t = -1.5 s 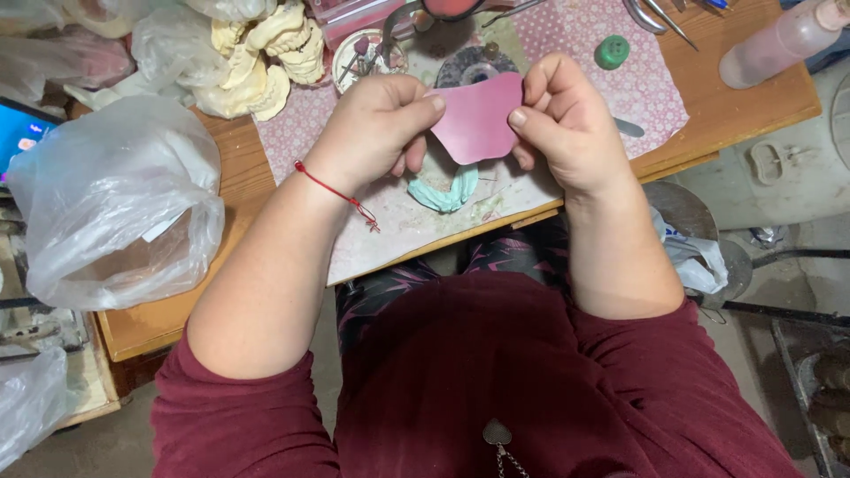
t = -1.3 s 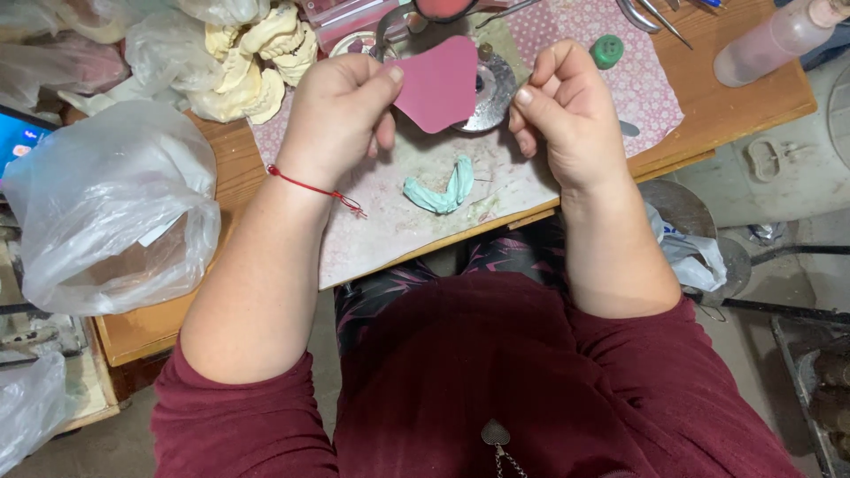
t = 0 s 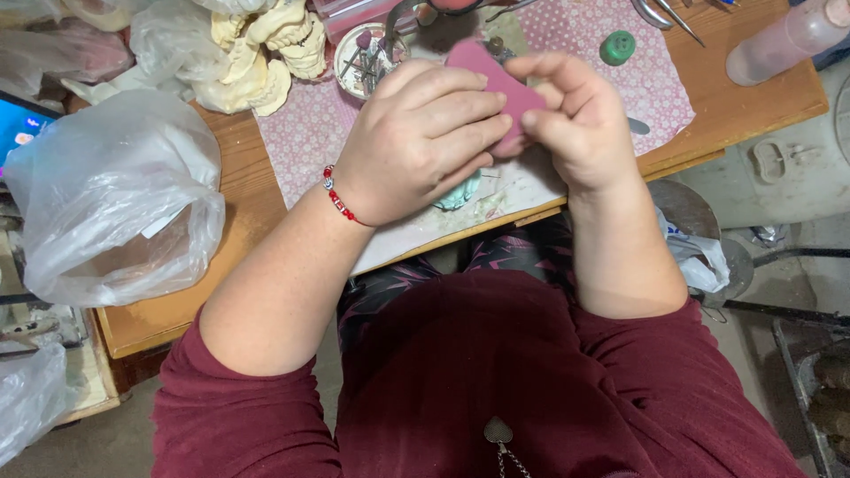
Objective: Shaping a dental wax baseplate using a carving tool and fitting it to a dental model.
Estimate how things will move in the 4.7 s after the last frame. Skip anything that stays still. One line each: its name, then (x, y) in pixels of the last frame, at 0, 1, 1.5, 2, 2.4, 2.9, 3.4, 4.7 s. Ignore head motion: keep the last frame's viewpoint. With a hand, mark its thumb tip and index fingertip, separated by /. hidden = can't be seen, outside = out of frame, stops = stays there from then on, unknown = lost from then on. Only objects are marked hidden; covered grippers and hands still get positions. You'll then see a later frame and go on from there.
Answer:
pink wax baseplate sheet: (502, 90) (506, 67) (506, 66) (483, 107) (445, 78) (456, 91) (490, 82) (490, 80)
left hand: (508, 144)/(509, 123) (438, 72)/(439, 75) (432, 74)/(438, 73) (446, 77)/(436, 93) (403, 62)/(411, 87) (414, 68)/(429, 90) (450, 92)/(448, 89) (440, 71)/(421, 105)
right hand: (515, 118)/(511, 70) (549, 79)/(538, 69) (548, 76)/(541, 68) (526, 112)/(518, 107) (552, 63)/(551, 55) (551, 67)/(555, 56) (559, 78)/(535, 59) (527, 92)/(539, 81)

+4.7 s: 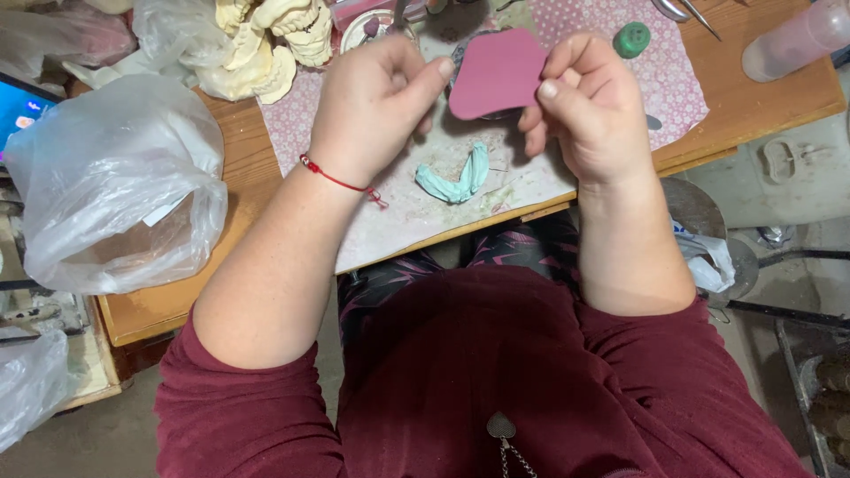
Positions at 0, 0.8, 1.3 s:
pink wax baseplate sheet: (498, 73) (471, 66) (506, 74)
left hand: (447, 63)/(428, 98) (435, 67)/(431, 99) (445, 78)/(449, 74)
right hand: (536, 85)/(549, 75) (572, 54)/(583, 55) (569, 61)/(556, 51)

